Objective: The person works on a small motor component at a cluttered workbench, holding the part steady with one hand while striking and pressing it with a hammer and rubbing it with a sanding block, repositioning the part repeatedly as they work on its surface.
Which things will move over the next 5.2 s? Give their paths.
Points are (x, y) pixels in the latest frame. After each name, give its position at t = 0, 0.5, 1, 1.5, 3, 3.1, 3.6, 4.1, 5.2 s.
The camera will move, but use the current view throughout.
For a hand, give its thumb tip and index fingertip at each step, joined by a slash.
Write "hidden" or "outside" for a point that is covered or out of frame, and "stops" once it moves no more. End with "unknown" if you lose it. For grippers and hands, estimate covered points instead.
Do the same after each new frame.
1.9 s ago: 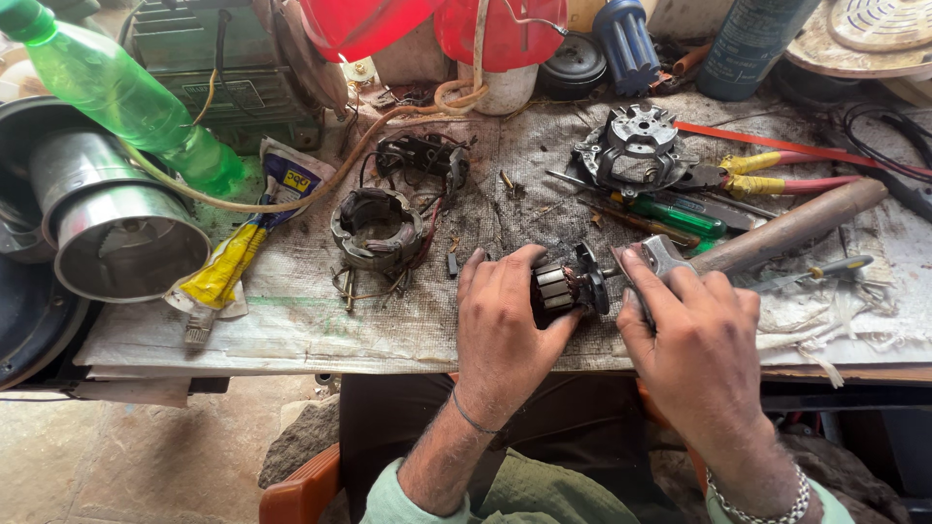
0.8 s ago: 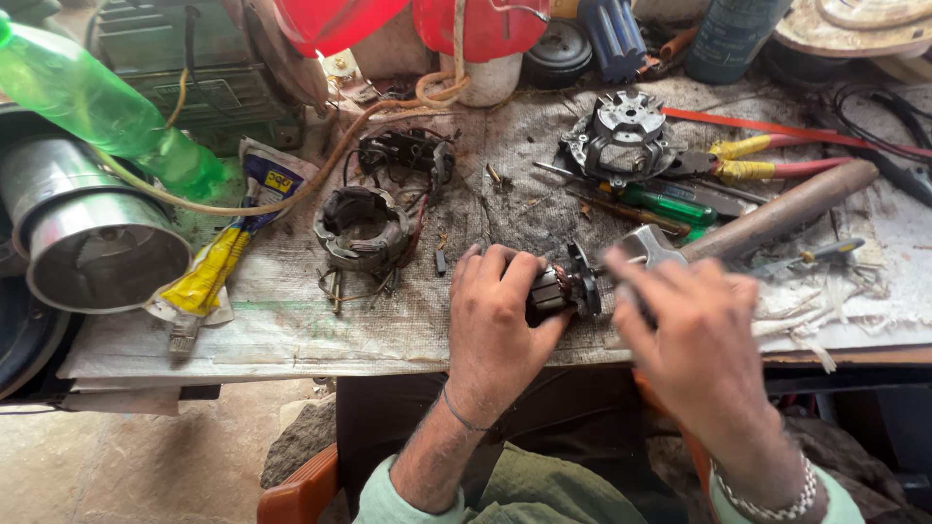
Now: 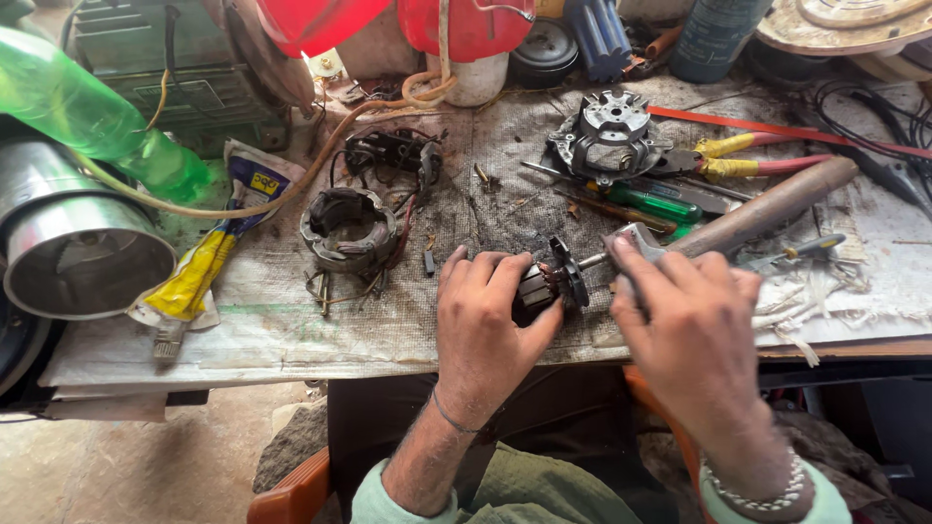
motor armature with fan and steel shaft: (546, 279) (543, 273) (543, 273) (537, 286) (532, 314) (533, 315) (537, 319) (546, 319) (545, 299)
reddish-brown sanding block: (628, 272) (614, 268) (600, 275) (597, 285) (605, 315) (588, 326) (597, 320) (599, 326) (616, 285)
left hand: (558, 301)/(529, 258) (555, 293)/(521, 245) (553, 291)/(520, 247) (546, 308)/(523, 257) (542, 341)/(528, 285) (542, 341)/(528, 285) (548, 346)/(534, 284) (556, 349)/(542, 284) (552, 325)/(541, 264)
right hand: (611, 287)/(614, 237) (596, 295)/(600, 239) (585, 306)/(586, 245) (585, 316)/(586, 256) (584, 347)/(584, 293) (576, 356)/(577, 294) (582, 349)/(582, 287) (590, 347)/(582, 292) (600, 308)/(599, 254)

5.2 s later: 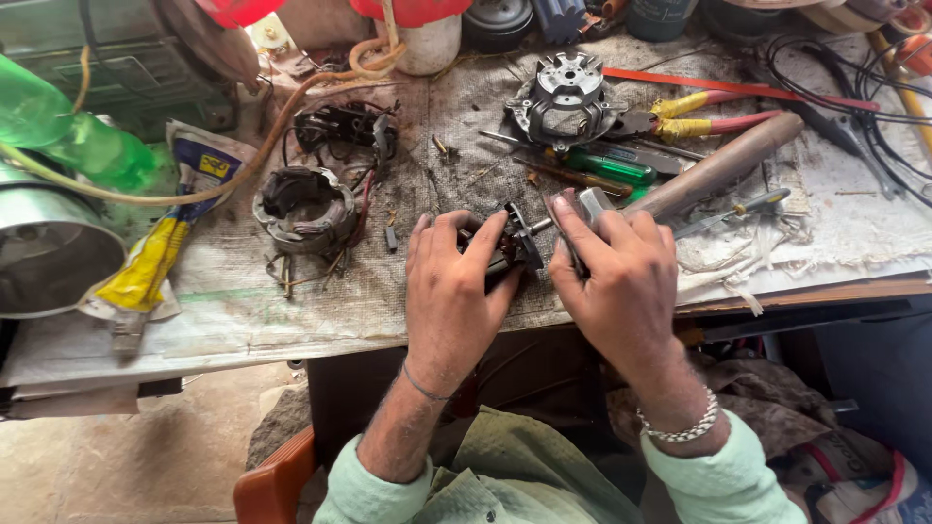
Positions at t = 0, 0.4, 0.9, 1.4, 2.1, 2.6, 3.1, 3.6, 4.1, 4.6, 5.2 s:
motor armature with fan and steel shaft: (505, 246) (505, 238) (502, 232) (497, 237) (500, 241) (497, 244) (506, 243) (517, 253) (480, 259) (456, 253) (450, 259)
reddish-brown sanding block: (571, 227) (558, 237) (557, 230) (556, 224) (549, 236) (548, 234) (564, 228) (576, 250) (601, 243) (575, 324) hidden
left hand: (515, 272)/(499, 212) (512, 266)/(496, 207) (514, 260)/(495, 201) (510, 262)/(491, 200) (507, 270)/(490, 209) (510, 268)/(490, 215) (510, 285)/(495, 233) (528, 287)/(509, 231) (492, 281)/(469, 209) (471, 277)/(453, 198) (464, 286)/(444, 203)
right hand: (557, 251)/(554, 198) (547, 258)/(538, 208) (545, 250)/(538, 198) (544, 251)/(540, 194) (539, 261)/(534, 206) (539, 258)/(535, 204) (555, 257)/(554, 203) (574, 272)/(565, 220) (599, 268)/(593, 219) (603, 329)/(554, 283) (444, 332)/(398, 312)

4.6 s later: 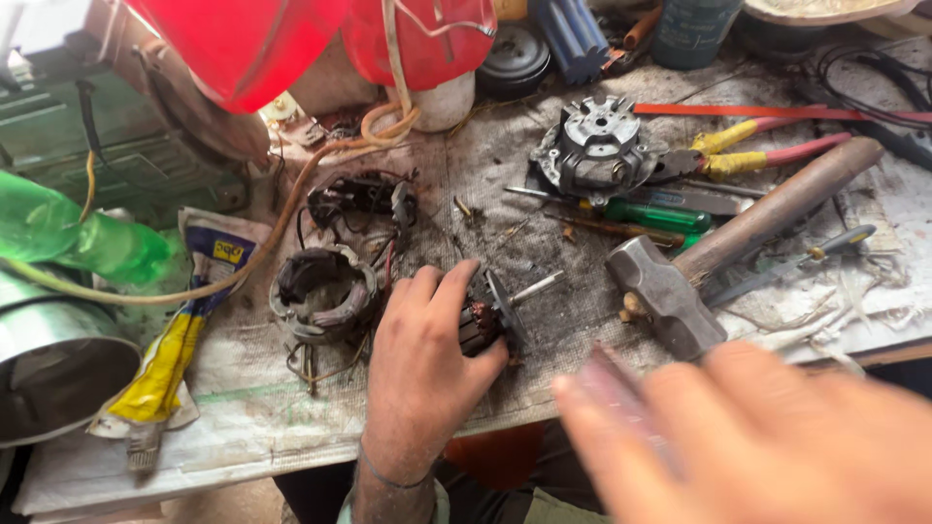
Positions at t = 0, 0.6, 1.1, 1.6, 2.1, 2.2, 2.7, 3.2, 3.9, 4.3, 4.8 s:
motor armature with fan and steel shaft: (481, 320) (474, 323) (472, 323) (493, 311) (506, 307) (508, 308) (505, 306) (509, 303) (503, 301) (502, 301) (498, 294)
reddish-brown sanding block: (626, 403) hidden hidden (602, 228) (700, 273) (673, 266) (629, 255) (593, 254) (585, 247) (591, 265) (578, 251)
hammer with wooden handle: (732, 242) (732, 242) (732, 242) (732, 242) (743, 231) (722, 223) (655, 212) (648, 210) (628, 202) stops
left hand: (500, 344)/(472, 261) (491, 351)/(463, 264) (491, 352)/(460, 270) (503, 342)/(500, 245) (540, 336)/(502, 241) (541, 333)/(497, 237) (546, 326)/(487, 227) (563, 329)/(509, 231) (552, 312)/(537, 287) stops
right hand: (659, 404)/(597, 357) (476, 422)/(423, 407) (460, 443)/(408, 417) (640, 316)/(597, 244) (654, 340)/(678, 254) (635, 327)/(659, 246) (579, 324)/(616, 224) (588, 278)/(583, 238) (581, 287)/(574, 251) (589, 297)/(573, 257) (576, 281)/(562, 244)

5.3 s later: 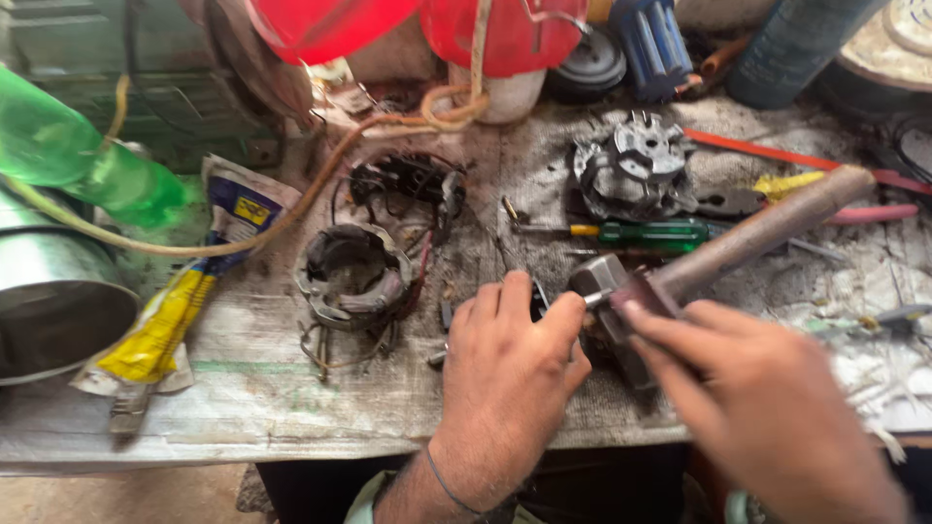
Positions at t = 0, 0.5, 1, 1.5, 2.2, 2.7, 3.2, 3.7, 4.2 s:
motor armature with fan and steel shaft: (524, 323) (523, 319) (523, 316) (524, 312) (523, 309) stops
reddish-brown sanding block: (641, 309) (631, 257) (628, 250) (663, 261) (656, 264) (643, 245) (617, 236) (605, 227) (606, 241)
left hand: (570, 349)/(563, 322) (573, 344)/(563, 314) (582, 344)/(563, 314) (581, 340)/(565, 308) (581, 337)/(564, 308) (576, 337)/(563, 304) (573, 338)/(563, 301) (570, 341)/(566, 285) (568, 340)/(569, 278)
right hand: (633, 341)/(620, 283) (624, 287)/(618, 249) (615, 277)/(609, 237) (636, 284)/(686, 177) (674, 289)/(697, 306) (639, 255)/(668, 202) (619, 270)/(605, 220) (603, 264)/(594, 230) (601, 265)/(620, 217)

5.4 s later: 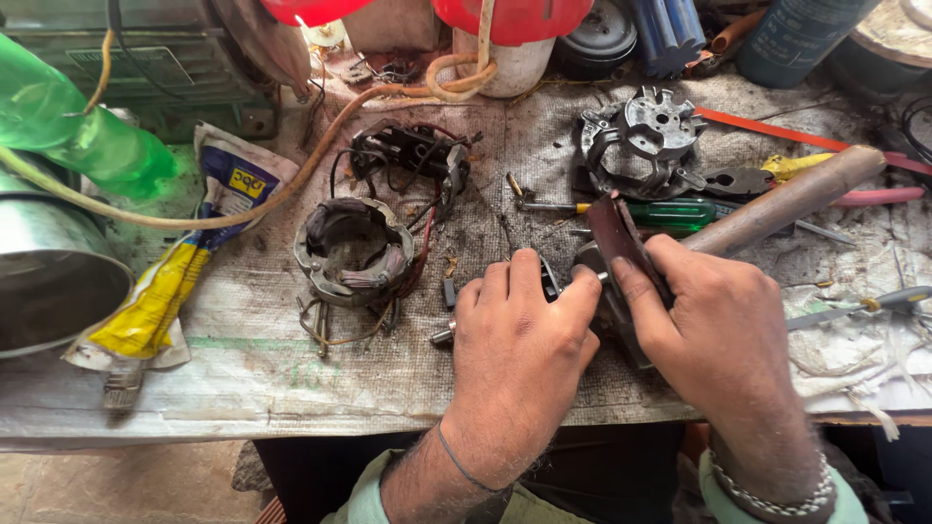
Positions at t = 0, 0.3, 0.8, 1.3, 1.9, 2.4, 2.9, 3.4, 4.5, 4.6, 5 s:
reddish-brown sanding block: (623, 250) (622, 251) (617, 249) (619, 253) (623, 252) (620, 252) (622, 257) (616, 248) (621, 261) (617, 254) (667, 249)
right hand: (622, 264)/(641, 275) (617, 258)/(641, 274) (618, 260)/(644, 276) (620, 265)/(644, 283) (619, 253)/(639, 274) (622, 267)/(647, 288) (621, 268)/(641, 285) (615, 257)/(638, 282) (619, 263)/(643, 285) (618, 266)/(642, 288) (672, 270)/(675, 274)

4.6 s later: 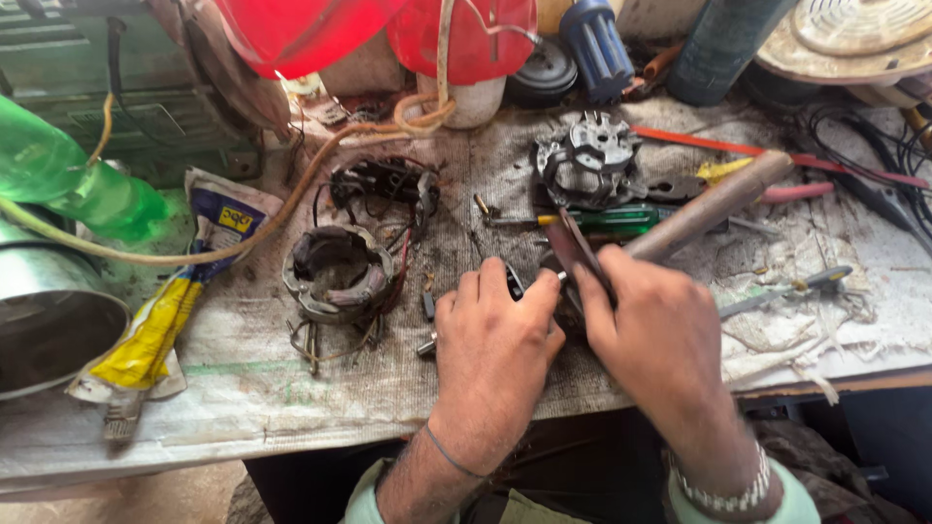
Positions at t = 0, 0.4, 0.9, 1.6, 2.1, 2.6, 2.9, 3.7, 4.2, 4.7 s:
motor armature with fan and steel shaft: (504, 304) (507, 305) (508, 306) (513, 305) (507, 303) (499, 300) (499, 299) (520, 309) stops
reddish-brown sanding block: (578, 259) (622, 251) (618, 247) (594, 258) (574, 267) (597, 253) (623, 238) (594, 278) (578, 289) (590, 280)
left hand: (554, 332)/(545, 280) (555, 329)/(548, 284) (555, 326)/(547, 281) (558, 329)/(516, 249) (549, 335)/(500, 228) (548, 328)/(496, 242) (545, 325)/(495, 241) (557, 346)/(512, 252) (557, 344)/(512, 249) (552, 347)/(518, 256)
right hand: (580, 271)/(604, 289) (628, 270)/(633, 274) (621, 259)/(628, 236) (593, 269)/(583, 204) (587, 295)/(568, 262) (589, 280)/(580, 248) (612, 253)/(608, 210) (577, 314)/(577, 254) (578, 314)/(588, 244) (584, 299)/(597, 238)

